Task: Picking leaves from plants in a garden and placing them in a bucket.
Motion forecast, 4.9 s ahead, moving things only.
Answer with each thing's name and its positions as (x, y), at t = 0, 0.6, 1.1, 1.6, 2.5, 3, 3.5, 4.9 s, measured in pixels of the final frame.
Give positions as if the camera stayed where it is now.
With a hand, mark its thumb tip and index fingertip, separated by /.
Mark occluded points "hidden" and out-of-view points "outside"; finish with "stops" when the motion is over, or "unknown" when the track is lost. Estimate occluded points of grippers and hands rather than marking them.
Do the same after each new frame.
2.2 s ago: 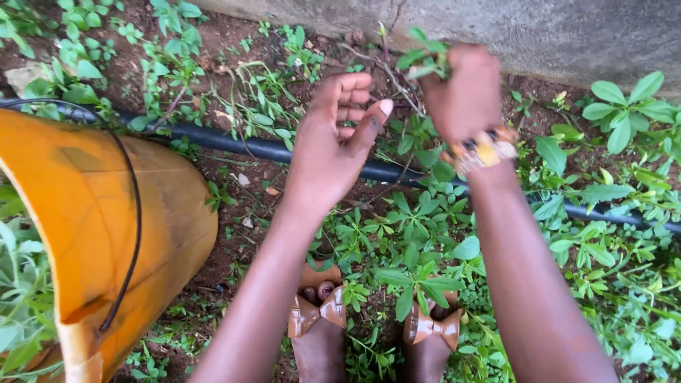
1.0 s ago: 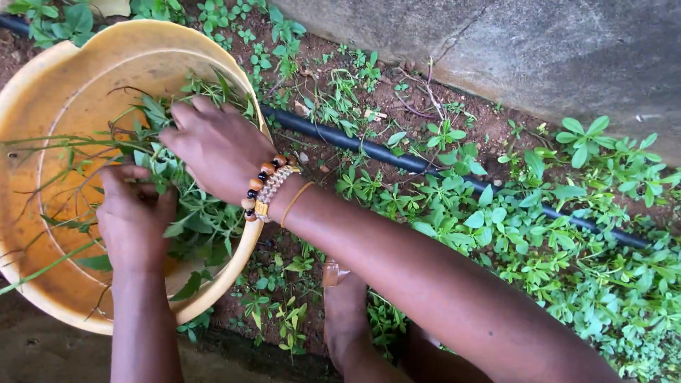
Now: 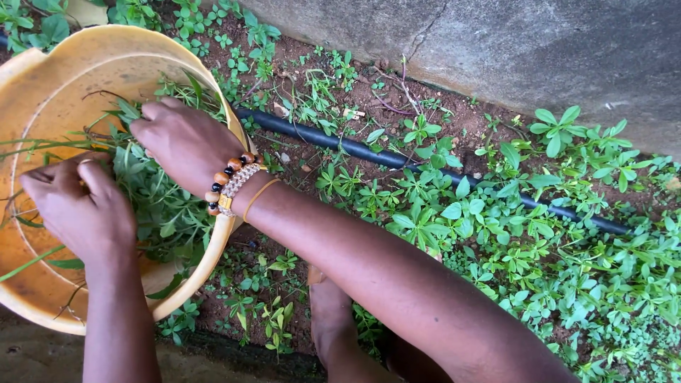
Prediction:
left hand: (87, 180)/(104, 168) (120, 170)/(117, 168) (122, 166)/(114, 154) (458, 119)/(468, 99) (392, 119)/(397, 118) (413, 115)/(410, 106) unknown
right hand: (153, 144)/(150, 138) (158, 130)/(143, 118) (252, 80)/(254, 73) (527, 110)/(526, 104) (488, 110)/(488, 103) (410, 124)/(410, 106) (247, 167)/(242, 148) (358, 129)/(355, 122)

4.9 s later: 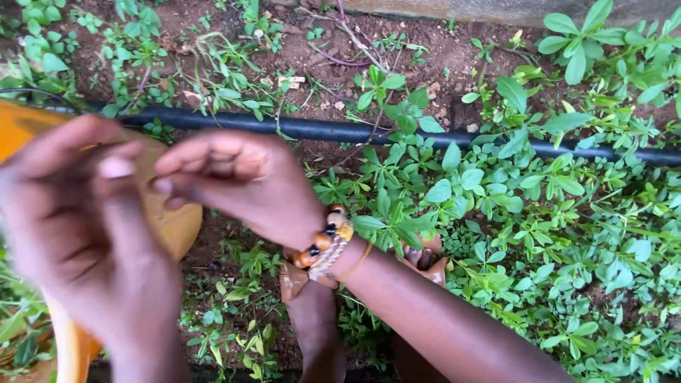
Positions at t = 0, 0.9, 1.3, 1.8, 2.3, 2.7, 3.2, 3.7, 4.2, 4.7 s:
left hand: (115, 171)/(96, 142) (374, 99)/(380, 57) (336, 78)/(340, 49) (289, 93)/(289, 66) (234, 105)/(232, 86) (246, 113)/(239, 98) (255, 123)/(247, 108) (283, 124)/(276, 107) (300, 126)/(293, 99) (270, 152)/(250, 108)
right hand: (180, 185)/(169, 177) (406, 83)/(409, 64) (489, 57)/(496, 42) (473, 56)/(478, 44) (442, 62)/(447, 49) (415, 66)/(413, 60) (418, 66)/(418, 52) (425, 66)/(425, 52) (317, 116)/(307, 88) (276, 142)/(262, 101)

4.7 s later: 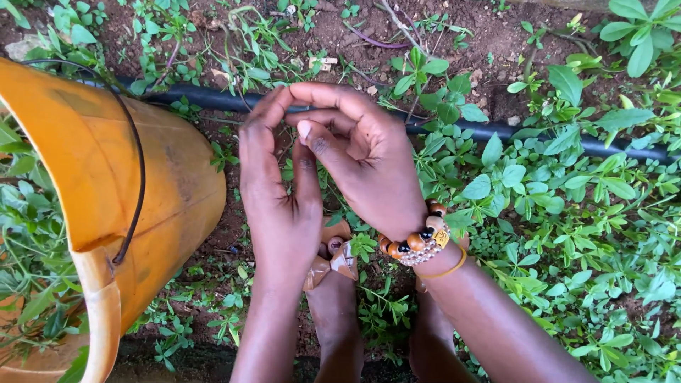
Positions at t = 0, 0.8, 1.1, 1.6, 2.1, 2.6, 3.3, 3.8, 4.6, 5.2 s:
yellow plastic bucket: (94, 213) (94, 213) outside outside outside outside outside outside outside outside
left hand: (300, 145)/(283, 97) outside outside outside outside outside outside outside outside outside
right hand: (307, 135)/(296, 90) outside outside outside outside outside outside outside (14, 134)/outside (39, 128)/outside

